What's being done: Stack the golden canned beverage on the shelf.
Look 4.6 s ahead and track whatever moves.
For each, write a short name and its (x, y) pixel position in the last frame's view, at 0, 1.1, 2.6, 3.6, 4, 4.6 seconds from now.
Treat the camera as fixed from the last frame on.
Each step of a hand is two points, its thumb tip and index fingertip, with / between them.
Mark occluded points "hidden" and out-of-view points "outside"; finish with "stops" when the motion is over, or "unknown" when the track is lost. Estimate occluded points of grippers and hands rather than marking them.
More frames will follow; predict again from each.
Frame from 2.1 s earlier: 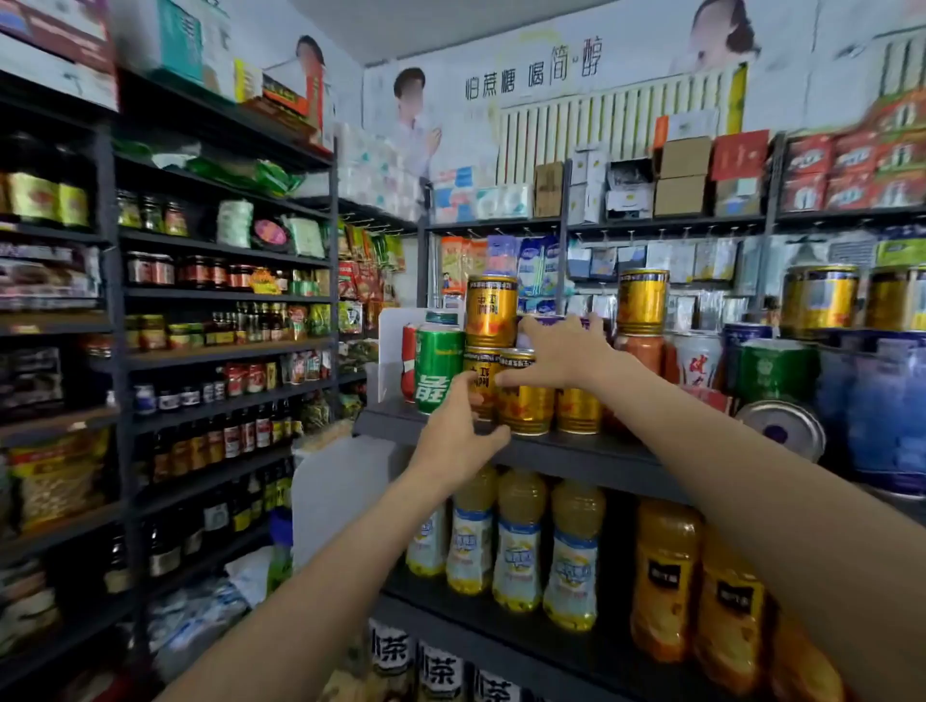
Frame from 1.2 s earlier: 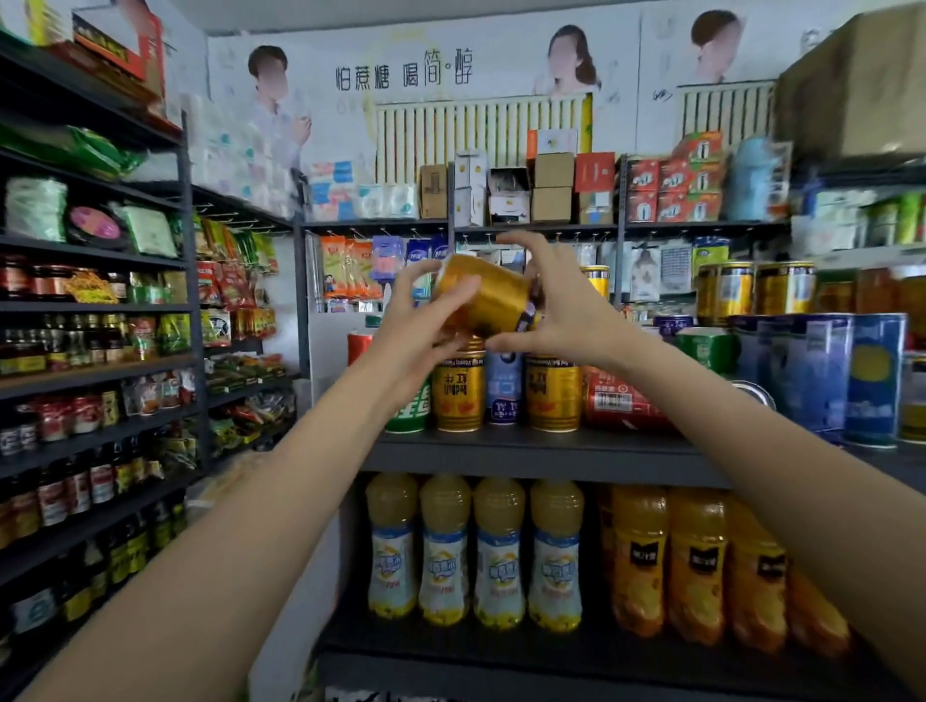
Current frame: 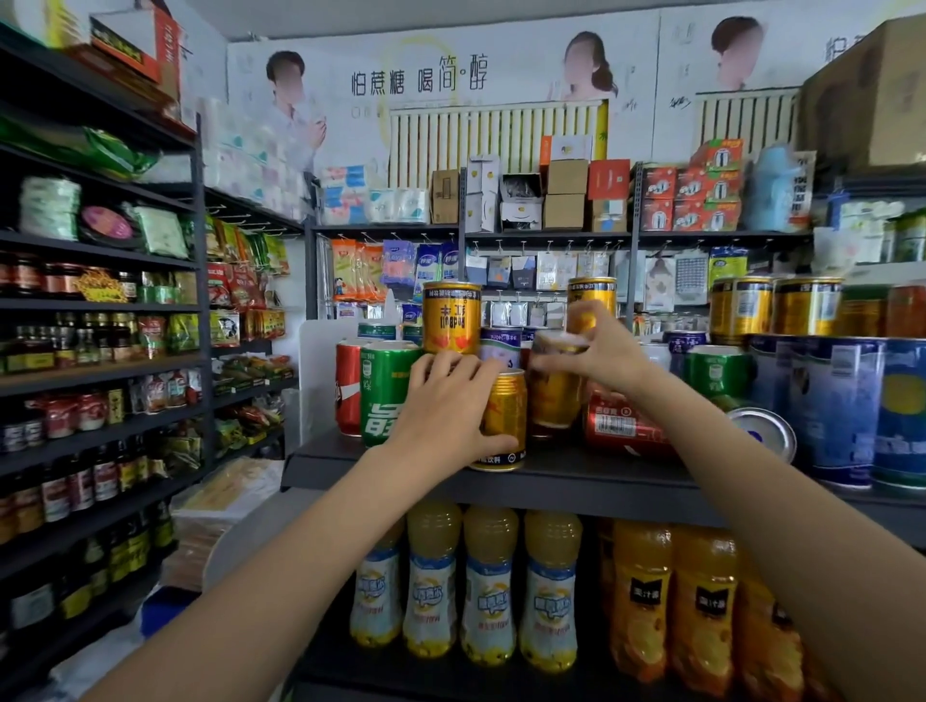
gold Red Bull can: (557, 382) (569, 389) (563, 407) stops
gold Red Bull can: (451, 318) (451, 318) (451, 318) (496, 313) (603, 388) (599, 302)
left hand: (527, 430)/(506, 353) (542, 368)/(548, 324) (409, 338)/(410, 292) (497, 266)/(478, 251) (478, 380)/(442, 349) (491, 393)/(465, 332)
right hand: (531, 362)/(563, 310) (543, 410)/(572, 330) (446, 303)/(486, 261) (461, 340)/(487, 219) (570, 414)/(592, 342) (566, 310)/(610, 263)

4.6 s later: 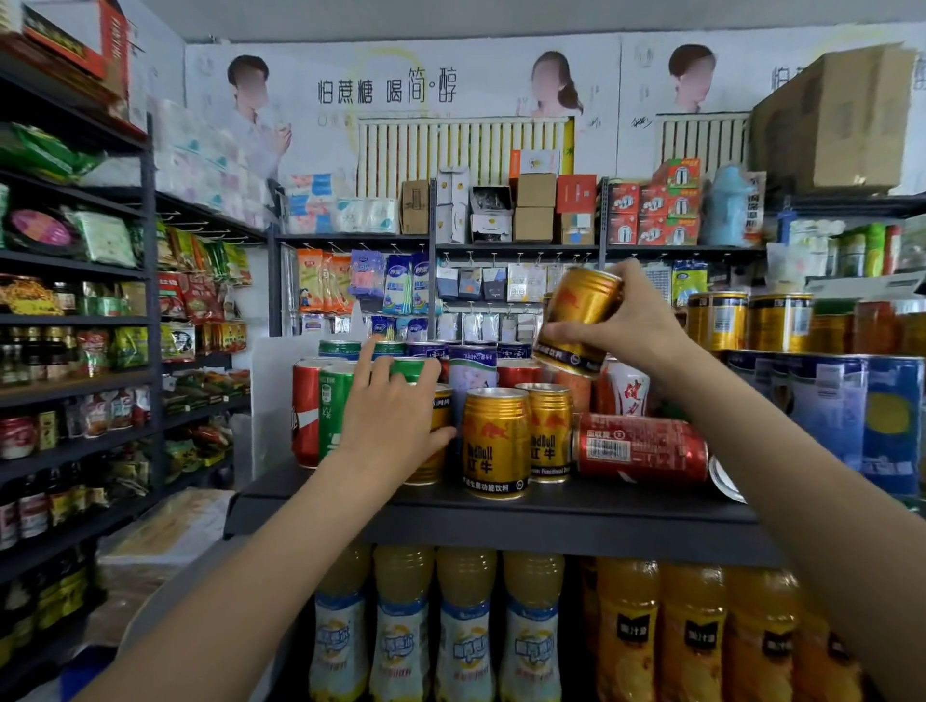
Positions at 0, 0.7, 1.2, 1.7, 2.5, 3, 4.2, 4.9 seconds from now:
gold Red Bull can: (496, 443) (496, 443) (496, 443) (496, 443) (490, 443) (481, 444) (434, 434) (427, 442)
gold Red Bull can: (580, 320) (542, 345) stops
gold Red Bull can: (433, 437) (423, 435) (394, 266) (517, 325) (483, 342) (475, 342) (429, 342) (430, 344)
green Sprite can: (337, 411) (337, 411) (337, 411) (337, 411) (337, 411) (337, 411) (337, 411) (310, 391)
left hand: (465, 419)/(436, 352) (467, 410)/(424, 342) (425, 211)/(373, 218) (504, 402)/(463, 391) (514, 444)/(467, 401) (377, 373)/(364, 344) (447, 418)/(415, 376) (349, 361)/(295, 352)
right hand: (546, 328)/(590, 278) (511, 325)/(530, 298) (421, 345)/(443, 280) (491, 293)/(531, 273) (459, 341)/(486, 303) (457, 382)/(473, 289) (424, 377)/(438, 310) (326, 439)/(349, 360)

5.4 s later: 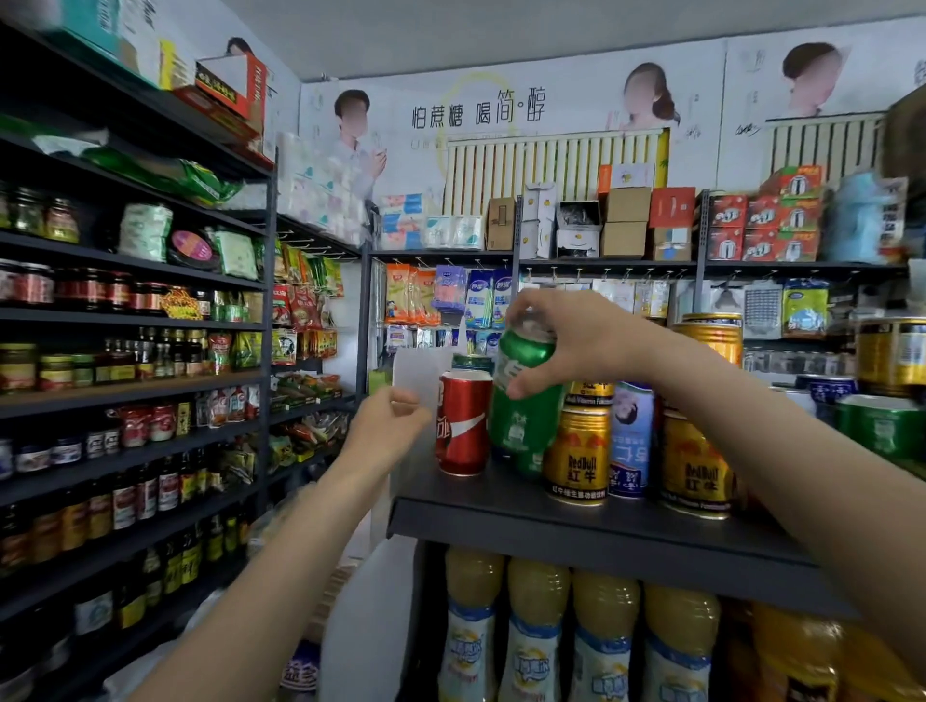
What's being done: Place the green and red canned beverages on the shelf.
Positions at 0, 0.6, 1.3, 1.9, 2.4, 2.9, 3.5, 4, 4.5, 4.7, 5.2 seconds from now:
green Sprite can: (525, 398) (510, 434) stops
red Coca-Cola can: (463, 423) (461, 421) (437, 330) (437, 423) (456, 423) (477, 427) stops
red Coca-Cola can: (830, 490) (830, 490) (830, 490) (830, 490) (830, 490) (830, 490) (857, 499) outside outside (899, 437) (872, 460)
left hand: (428, 405)/(421, 398) (482, 415)/(447, 386) (415, 295)/(432, 327) (467, 418)/(437, 373) (484, 408)/(451, 373) (477, 364)/(473, 333) (730, 441)/(739, 404) (873, 423)/(845, 418) (891, 453)/(810, 373) (837, 474)/(778, 381) (862, 510)/(774, 452)
right hand: (505, 391)/(500, 318) (506, 406)/(490, 354) (425, 371)/(447, 285) (423, 381)/(434, 345) (643, 343)/(616, 339) (732, 350)/(701, 334) (828, 531)/(783, 444) (868, 447)/(912, 376) (843, 503)/(856, 410) (856, 460)/(814, 389) outside/(869, 381)

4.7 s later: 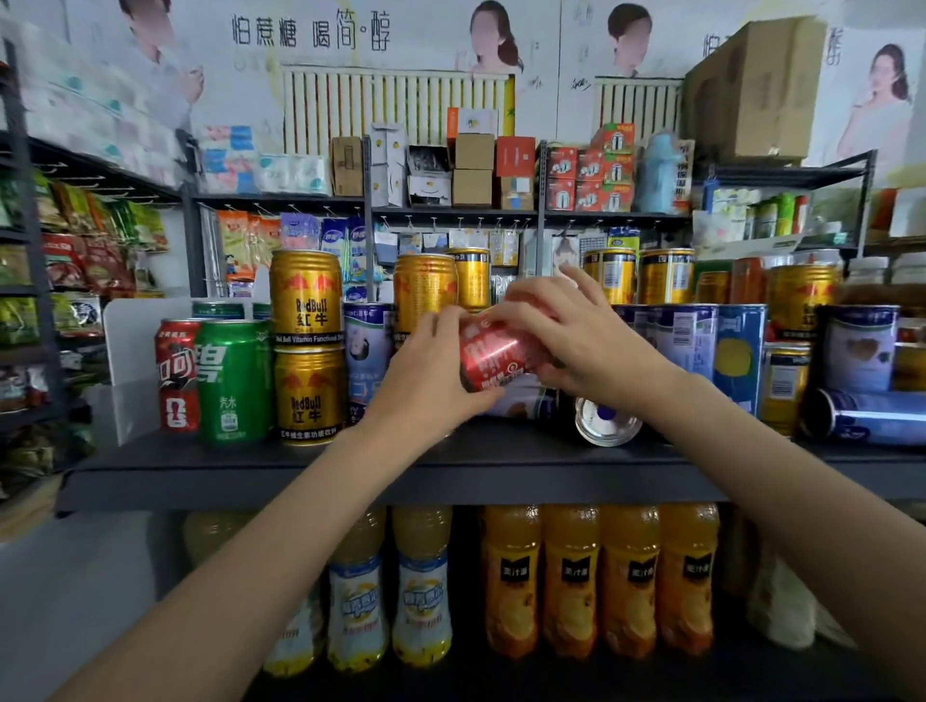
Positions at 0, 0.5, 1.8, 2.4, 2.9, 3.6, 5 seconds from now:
red Coca-Cola can: (506, 344) (514, 369) (483, 332) stops
gold Red Bull can: (606, 417) (606, 417) (567, 331) (491, 368) (504, 379) (511, 399) (536, 391)
blue almond drink can: (524, 401) (524, 401) (524, 401) (538, 389) (551, 377) (580, 362) (596, 360)
blue almond drink can: (868, 417) (868, 417) (868, 417) (868, 417) (868, 417) (868, 417) outside
left hand: (508, 385)/(472, 307) (537, 413)/(483, 373) (597, 300)/(551, 271) (529, 335)/(474, 293) (537, 348)/(482, 306) (548, 375)/(482, 335) outside/(916, 362)
right hand: (533, 371)/(491, 311) (610, 323)/(546, 302) (574, 378)/(584, 329) (536, 405)/(539, 368) (563, 396)/(586, 373) (602, 399)/(625, 319) outside

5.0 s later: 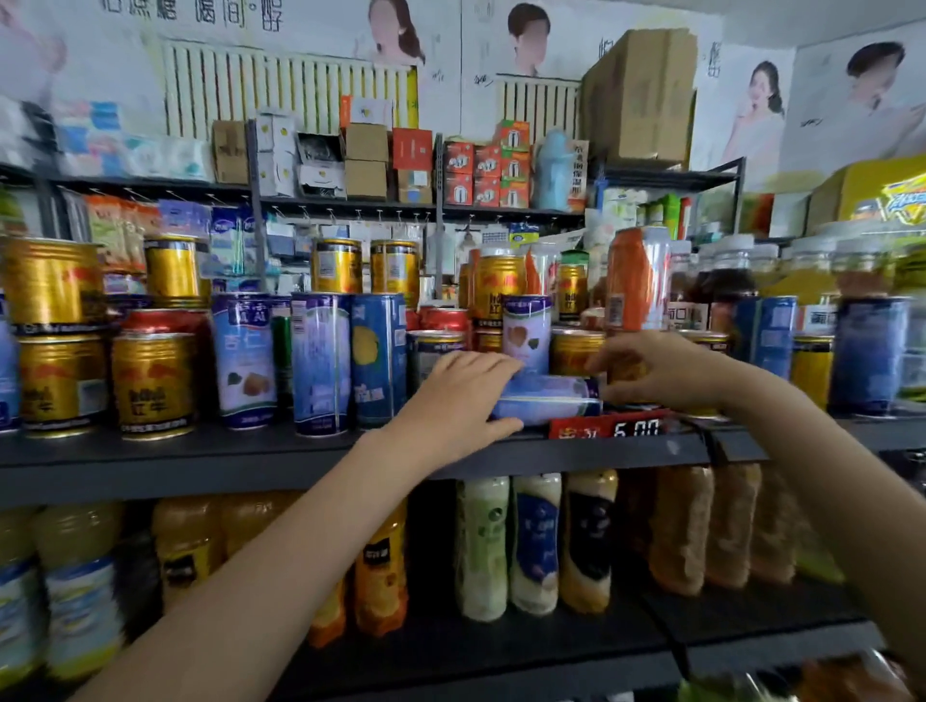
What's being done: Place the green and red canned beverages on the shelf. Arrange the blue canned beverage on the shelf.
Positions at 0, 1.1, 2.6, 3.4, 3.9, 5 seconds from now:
blue almond drink can: (538, 400) (557, 391) (510, 357) (478, 359) stops
blue can with yellow circle: (379, 359) (379, 359) (379, 359) (379, 359) (374, 361) (310, 350)
left hand: (528, 407)/(530, 346) (539, 417)/(547, 351) (482, 321)/(486, 282) (347, 363)/(281, 297) (309, 380)/(243, 295) (331, 369)/(320, 311)
right hand: (596, 395)/(582, 374) (598, 415)/(602, 384) (473, 394)/(518, 342) (363, 369)/(397, 270) (360, 375)/(379, 287) (425, 351)/(395, 273)

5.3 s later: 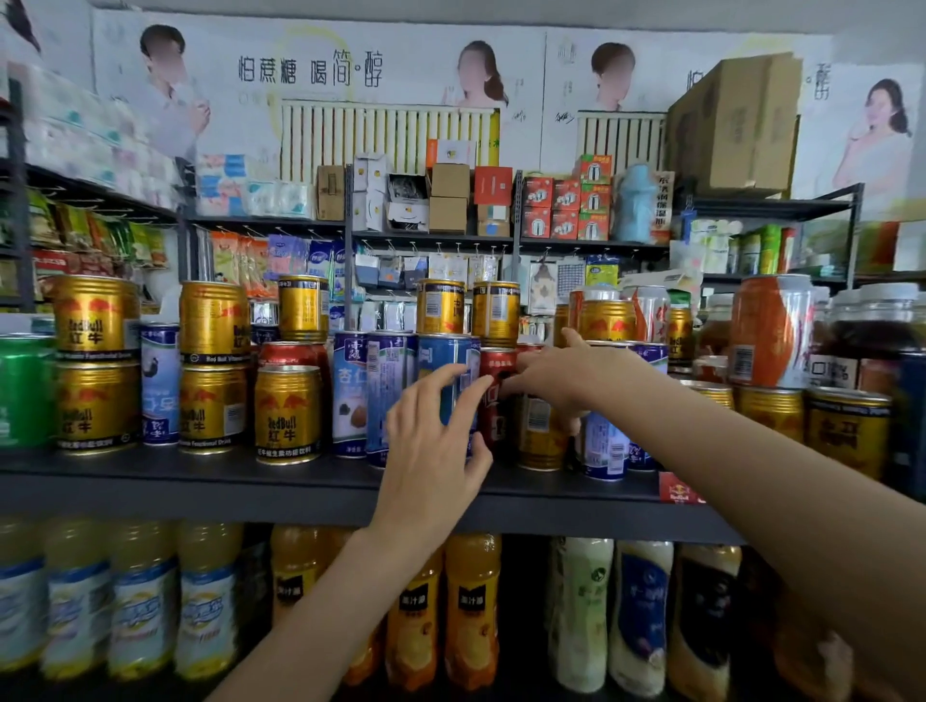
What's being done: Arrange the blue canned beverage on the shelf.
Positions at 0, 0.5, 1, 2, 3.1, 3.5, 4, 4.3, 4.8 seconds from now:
blue almond drink can: (605, 434) (605, 434) (605, 434) (619, 409) (591, 423) (584, 412) (578, 407) (570, 389) (570, 389)
gold can with dark rim: (543, 427) (516, 356) (539, 346) (539, 451) stops
blue almond drink can: (650, 362) (650, 362) (650, 362) (643, 406) (674, 326) (634, 397) (629, 406) stops
left hand: (475, 442)/(480, 378) (489, 412)/(468, 356) (557, 323)/(537, 276) (633, 382)/(596, 306) (692, 309)/(667, 298) (606, 363)/(601, 327) (571, 352)/(606, 301) (625, 400)/(669, 351) (802, 379)/(830, 330)
right hand: (574, 429)/(494, 384) (536, 374)/(490, 307) (539, 390)/(569, 342) (625, 373)/(631, 339) (657, 336)/(694, 261) (601, 409)/(639, 329) (654, 355)/(683, 285) (760, 399)/(717, 367) outside

